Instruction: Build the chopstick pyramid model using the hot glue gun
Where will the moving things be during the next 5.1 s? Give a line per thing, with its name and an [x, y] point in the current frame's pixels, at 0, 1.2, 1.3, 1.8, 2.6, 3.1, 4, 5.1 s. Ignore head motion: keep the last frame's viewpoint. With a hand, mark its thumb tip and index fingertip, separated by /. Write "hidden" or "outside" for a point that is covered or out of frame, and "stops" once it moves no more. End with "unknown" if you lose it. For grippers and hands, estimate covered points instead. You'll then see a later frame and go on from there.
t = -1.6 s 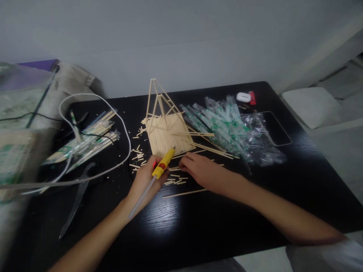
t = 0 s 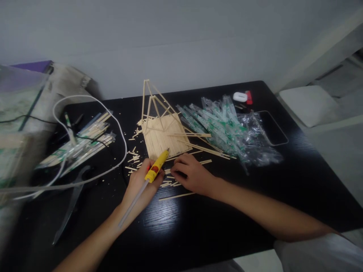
yellow hot glue gun: [157, 166] [157, 168] [157, 167] [156, 167] [155, 167] [138, 177] [142, 176] [149, 175]
left hand: [162, 172]/[157, 171] [162, 172]/[159, 170] [162, 172]/[159, 170] [163, 171]/[159, 169] [161, 170]/[158, 167] [144, 182]/[144, 179] [148, 181]/[146, 179] [155, 180]/[153, 178]
right hand: [171, 172]/[172, 175] [171, 172]/[169, 174] [171, 172]/[170, 174] [171, 171]/[169, 173] [171, 171]/[172, 176] [173, 171]/[170, 168] [175, 171]/[170, 168] [176, 172]/[170, 163]

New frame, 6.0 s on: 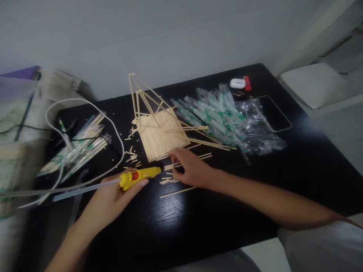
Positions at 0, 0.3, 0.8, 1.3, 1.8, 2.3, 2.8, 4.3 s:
yellow hot glue gun: [138, 177] [140, 176] [146, 175] [147, 174] [146, 174] [139, 174] [139, 174] [146, 156]
left hand: [145, 182]/[145, 179] [146, 181]/[147, 178] [152, 180]/[152, 175] [154, 179]/[152, 179] [152, 180]/[151, 180] [145, 178]/[146, 178] [147, 179]/[146, 176] [136, 168]/[142, 158]
right hand: [175, 168]/[167, 160] [175, 168]/[167, 160] [175, 168]/[166, 159] [176, 169]/[166, 159] [176, 169]/[167, 160] [176, 169]/[167, 160] [176, 169]/[167, 161] [176, 169]/[174, 171]

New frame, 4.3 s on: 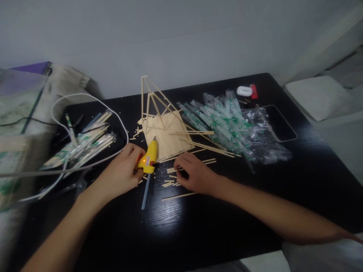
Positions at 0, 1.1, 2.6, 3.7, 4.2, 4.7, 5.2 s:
left hand: [139, 168]/[145, 158] [166, 170]/[168, 170] [166, 170]/[168, 171] [166, 170]/[168, 170] [163, 176]/[166, 174] [166, 181]/[170, 174] [175, 186]/[170, 170]
right hand: [179, 172]/[177, 174] [178, 170]/[177, 175] [177, 171]/[178, 175] [173, 171]/[172, 172] stops

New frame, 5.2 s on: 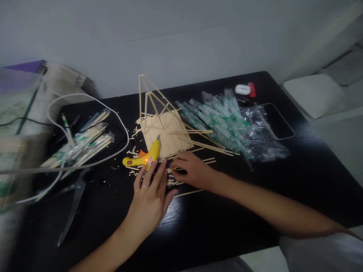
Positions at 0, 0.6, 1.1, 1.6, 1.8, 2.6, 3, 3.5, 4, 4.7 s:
left hand: [175, 186]/[169, 170] [170, 182]/[170, 169] [164, 179]/[167, 169] [167, 181]/[172, 170] [165, 180]/[170, 171] [170, 192]/[171, 202] [165, 174]/[167, 168] [168, 171]/[169, 171] stops

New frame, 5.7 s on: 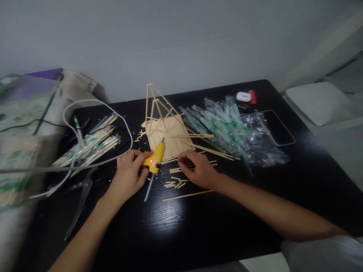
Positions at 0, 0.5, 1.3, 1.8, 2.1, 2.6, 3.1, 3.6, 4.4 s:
yellow hot glue gun: [155, 159] [146, 167] [148, 175] [149, 176] [149, 175] [150, 175] [158, 177] stops
left hand: [144, 166]/[151, 154] [147, 172]/[146, 173] [152, 180]/[145, 184] [152, 180]/[146, 184] [152, 179]/[146, 184] [153, 180]/[146, 185] [160, 180]/[153, 186] stops
right hand: [180, 163]/[179, 165] [181, 163]/[179, 165] [190, 164]/[189, 173] stops

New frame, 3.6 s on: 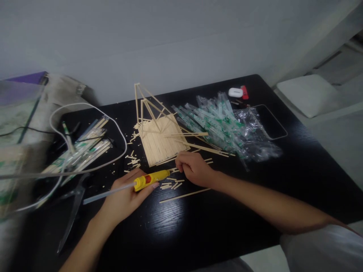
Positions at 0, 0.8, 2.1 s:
yellow hot glue gun: [151, 179] [152, 179] [139, 180]
left hand: [156, 182]/[150, 186] [157, 182]/[150, 187] [145, 184]/[138, 187]

